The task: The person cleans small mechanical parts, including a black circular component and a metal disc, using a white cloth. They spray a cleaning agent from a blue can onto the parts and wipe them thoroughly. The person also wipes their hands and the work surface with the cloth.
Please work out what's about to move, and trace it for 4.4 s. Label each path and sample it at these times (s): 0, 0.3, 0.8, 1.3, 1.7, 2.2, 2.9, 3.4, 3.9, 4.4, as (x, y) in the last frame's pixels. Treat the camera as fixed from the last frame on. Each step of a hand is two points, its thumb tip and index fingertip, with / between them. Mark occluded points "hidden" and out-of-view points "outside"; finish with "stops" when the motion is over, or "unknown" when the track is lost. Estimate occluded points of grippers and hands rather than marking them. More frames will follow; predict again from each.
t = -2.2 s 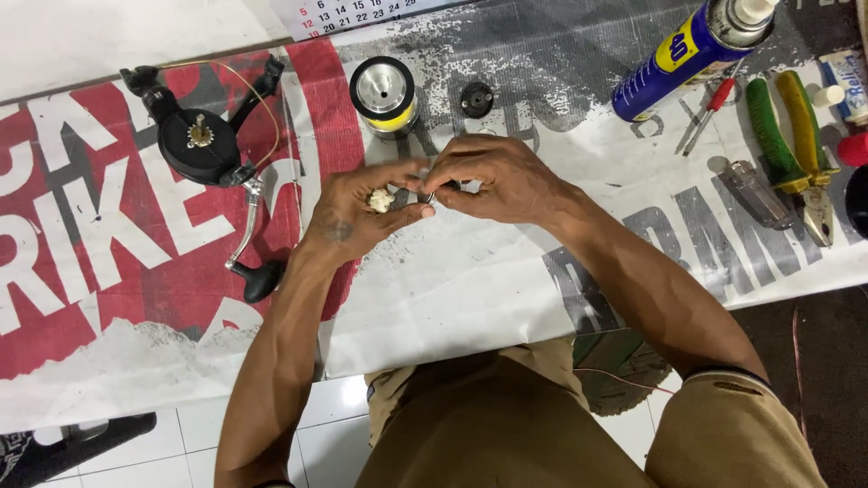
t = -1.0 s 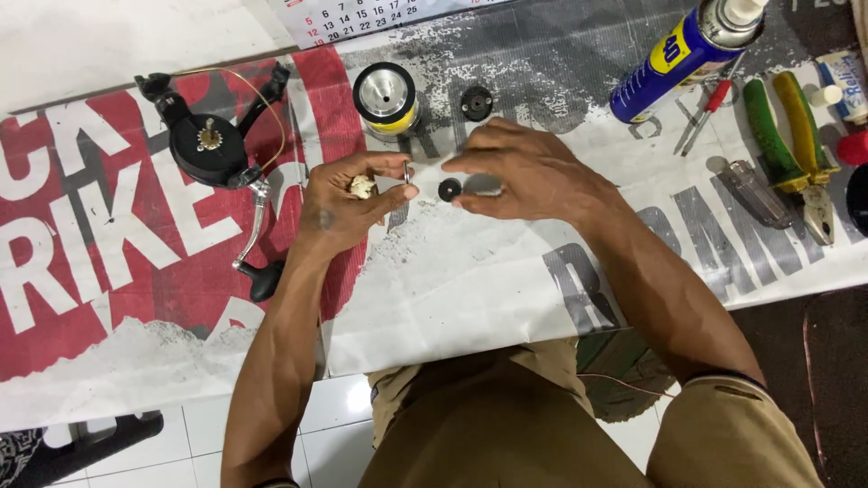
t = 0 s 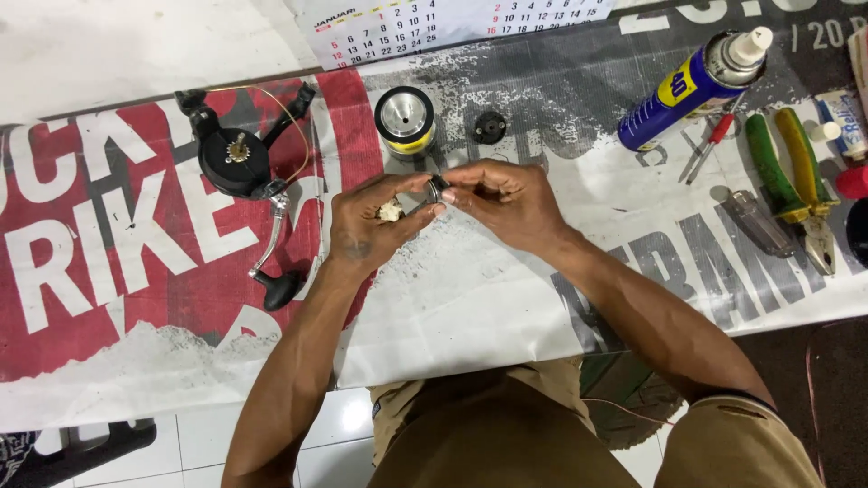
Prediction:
small white cloth wad: (391, 210) (389, 212) (392, 211) (389, 212) (387, 205) (388, 208) (385, 204) (380, 203) (385, 218) (375, 199)
black circular washer: (439, 186) (436, 187) (441, 185) (445, 187) (444, 187) (448, 200) (450, 203) (447, 197) (456, 172) (446, 178)
silver metal disc: (433, 191) (430, 189) (436, 186) (433, 188) (431, 187) (429, 186) (433, 187) (424, 189) (422, 206) (417, 207)
left hand: (437, 210)/(428, 174) (439, 205)/(425, 170) (444, 202)/(432, 169) (439, 210)/(426, 173) (435, 210)/(426, 177) (435, 200)/(425, 165) (427, 198)/(430, 173) (417, 192)/(423, 181) (405, 219)/(421, 215) (415, 185)/(420, 164)
right hand: (448, 199)/(443, 177) (448, 197)/(441, 179) (447, 198)/(445, 170) (454, 185)/(442, 168) (452, 187)/(443, 168) (445, 196)/(436, 184) (446, 192)/(441, 188) (449, 190)/(436, 183) (461, 178)/(450, 148) (452, 181)/(448, 157)

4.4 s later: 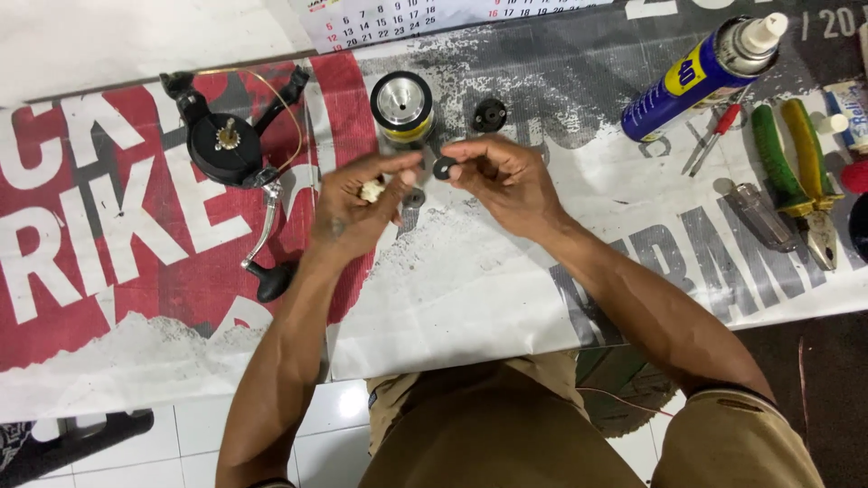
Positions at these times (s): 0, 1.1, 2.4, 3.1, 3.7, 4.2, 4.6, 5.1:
small white cloth wad: (370, 190) (385, 195) (391, 215) (398, 215) (403, 216) (388, 199) (379, 191) (376, 190)
black circular washer: (443, 168) (438, 177) (441, 184) (445, 183) (453, 186) (440, 171) (453, 165) (457, 167)
left hand: (412, 175)/(416, 154) (429, 187)/(426, 161) (435, 193)/(437, 173) (429, 199)/(447, 199) (441, 198)/(445, 199) (434, 179)/(436, 158) (421, 173)/(422, 149) (418, 171)/(417, 148)
right hand: (450, 172)/(446, 147) (442, 192)/(442, 160) (441, 220)/(450, 191) (440, 193)/(452, 182) (449, 197)/(466, 186) (448, 185)/(450, 172) (456, 159)/(444, 154) (455, 169)/(453, 161)

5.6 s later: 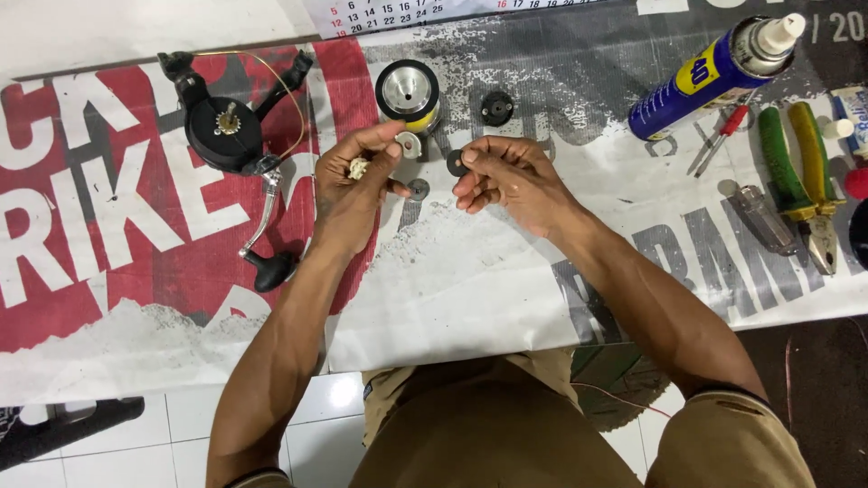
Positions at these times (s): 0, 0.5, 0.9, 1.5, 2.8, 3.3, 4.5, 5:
small white cloth wad: (357, 168) (380, 181) (386, 191) (349, 167) (385, 185) (369, 173) (366, 169) (358, 185)
black circular washer: (457, 163) (454, 160) (448, 169) (414, 191) hidden (416, 190) stops
silver metal disc: (408, 144) (427, 167) (439, 168) (401, 142) (437, 165) (457, 165) (457, 178) (457, 178)
left hand: (397, 147)/(400, 124) (413, 164)/(430, 157) (427, 179)/(434, 160) (391, 148)/(394, 130) (423, 168)/(415, 157) (404, 151)/(403, 142) (368, 162)/(379, 108) (361, 163)/(387, 130)
right hand: (466, 152)/(459, 167) (459, 167)/(457, 166) (461, 178)/(453, 160) (431, 188)/(418, 182) (440, 178)/(434, 142) (463, 170)/(458, 155) (728, 19)/outside (701, 40)/(795, 8)

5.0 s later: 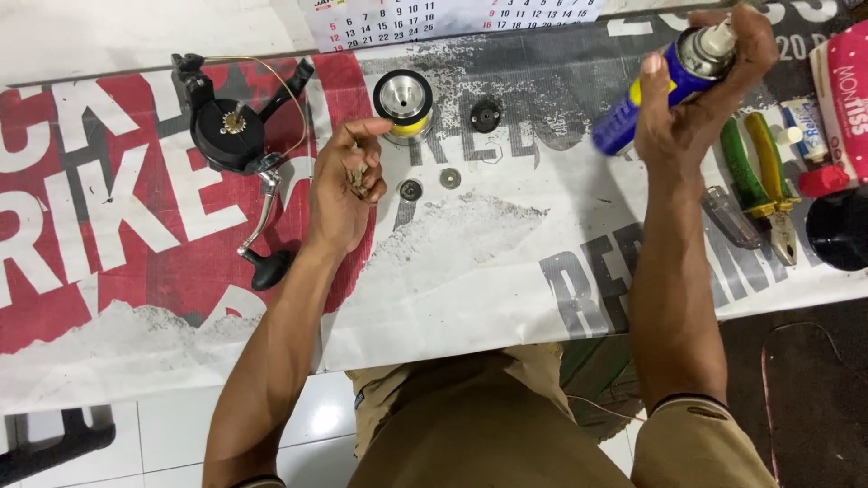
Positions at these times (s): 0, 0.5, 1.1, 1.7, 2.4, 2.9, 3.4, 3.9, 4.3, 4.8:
blue WD-40 spray can: (665, 87) (499, 202) (489, 194) (489, 192) (559, 146) (600, 118) (635, 85) stops
small white cloth wad: (358, 180) (393, 209) (391, 208) (388, 207) (381, 230) hidden hidden hidden hidden (376, 201)
black circular washer: (410, 190) (410, 190) (410, 190) (410, 190) (410, 190) (410, 190) (410, 190) (414, 191) (413, 190) (433, 177)
left hand: (362, 158)/(386, 129) (375, 183)/(442, 153) (371, 180)/(439, 154) (364, 173)/(443, 168) (402, 234)/(430, 183) (391, 241)/(408, 186) (412, 221)/(407, 186) (399, 205)/(405, 188) (396, 203)/(404, 189) (402, 171)/(409, 164)
right hand: (664, 51)/(738, 21) (471, 192)/(465, 130) (446, 186)/(439, 132) (449, 186)/(441, 134) (528, 124)/(555, 69) (575, 83)/(617, 33) (635, 49)/(714, 16) (623, 86)/(694, 24) (658, 99)/(735, 27) (513, 174)/(525, 136)

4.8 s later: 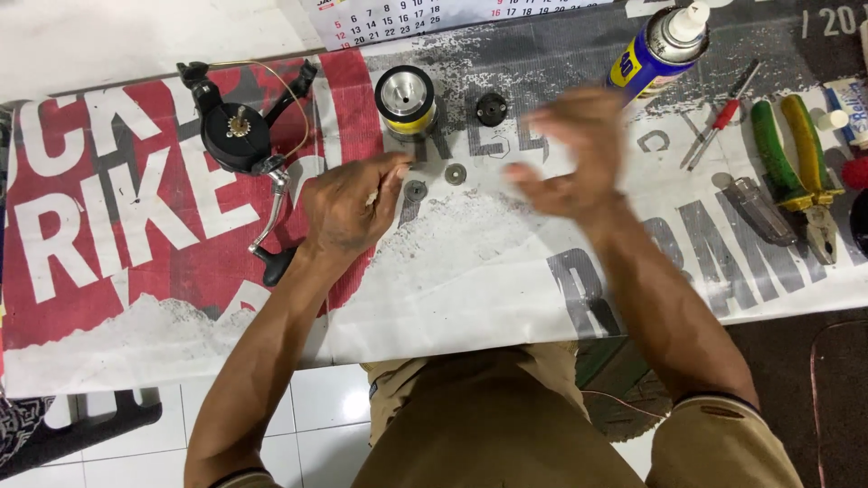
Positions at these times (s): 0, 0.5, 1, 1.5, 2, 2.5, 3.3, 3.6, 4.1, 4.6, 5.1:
small white cloth wad: (372, 198) (377, 191) (383, 185) (388, 178) (405, 190) (410, 191) (412, 192) (415, 193) (413, 194) (411, 194) (405, 186)
black circular washer: (434, 172) (456, 155) (449, 150) (447, 158) (452, 167) (454, 168) (458, 165) (460, 167) (462, 164) (457, 168) (450, 163)
left hand: (397, 168)/(405, 160) (436, 154)/(430, 168) (439, 175)/(450, 165) (444, 173)/(436, 151) (439, 175)/(442, 166) (442, 174)/(449, 167) (444, 177)/(446, 165) (442, 176)/(449, 164) (437, 179)/(446, 163) (438, 179)/(444, 165) (436, 175)/(439, 162)
right hand: (509, 168)/(524, 128) (461, 163)/(455, 137) (459, 163)/(458, 134) (452, 165)/(450, 142) (453, 168)/(453, 155) (459, 172)/(460, 164) (464, 165)/(460, 155) (468, 165)/(461, 157) (459, 170)/(455, 156) (465, 166)/(456, 162) (454, 159)/(451, 145)

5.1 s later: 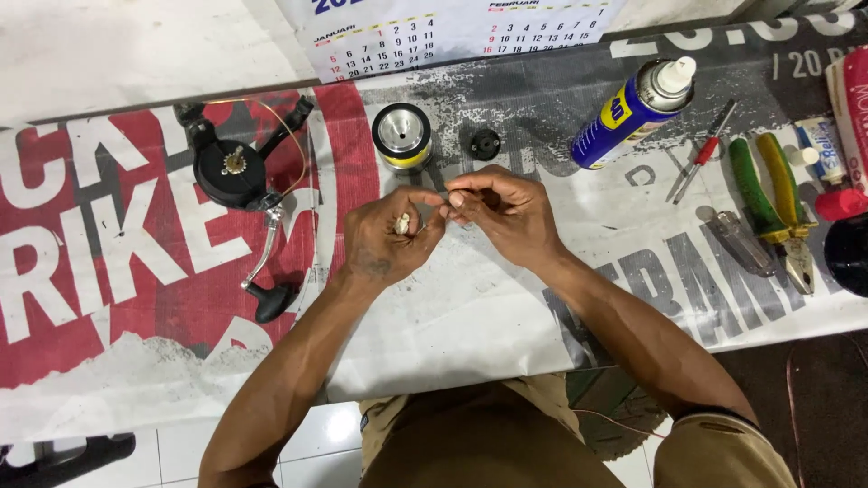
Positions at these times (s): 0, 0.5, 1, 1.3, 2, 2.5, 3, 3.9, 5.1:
left hand: (433, 211)/(437, 199) (445, 207)/(439, 199) (446, 211)/(436, 203) (440, 209)/(439, 207) (440, 221)/(427, 235) (443, 213)/(444, 203) (447, 214)/(444, 211) (446, 209)/(436, 224) (445, 212)/(436, 221)

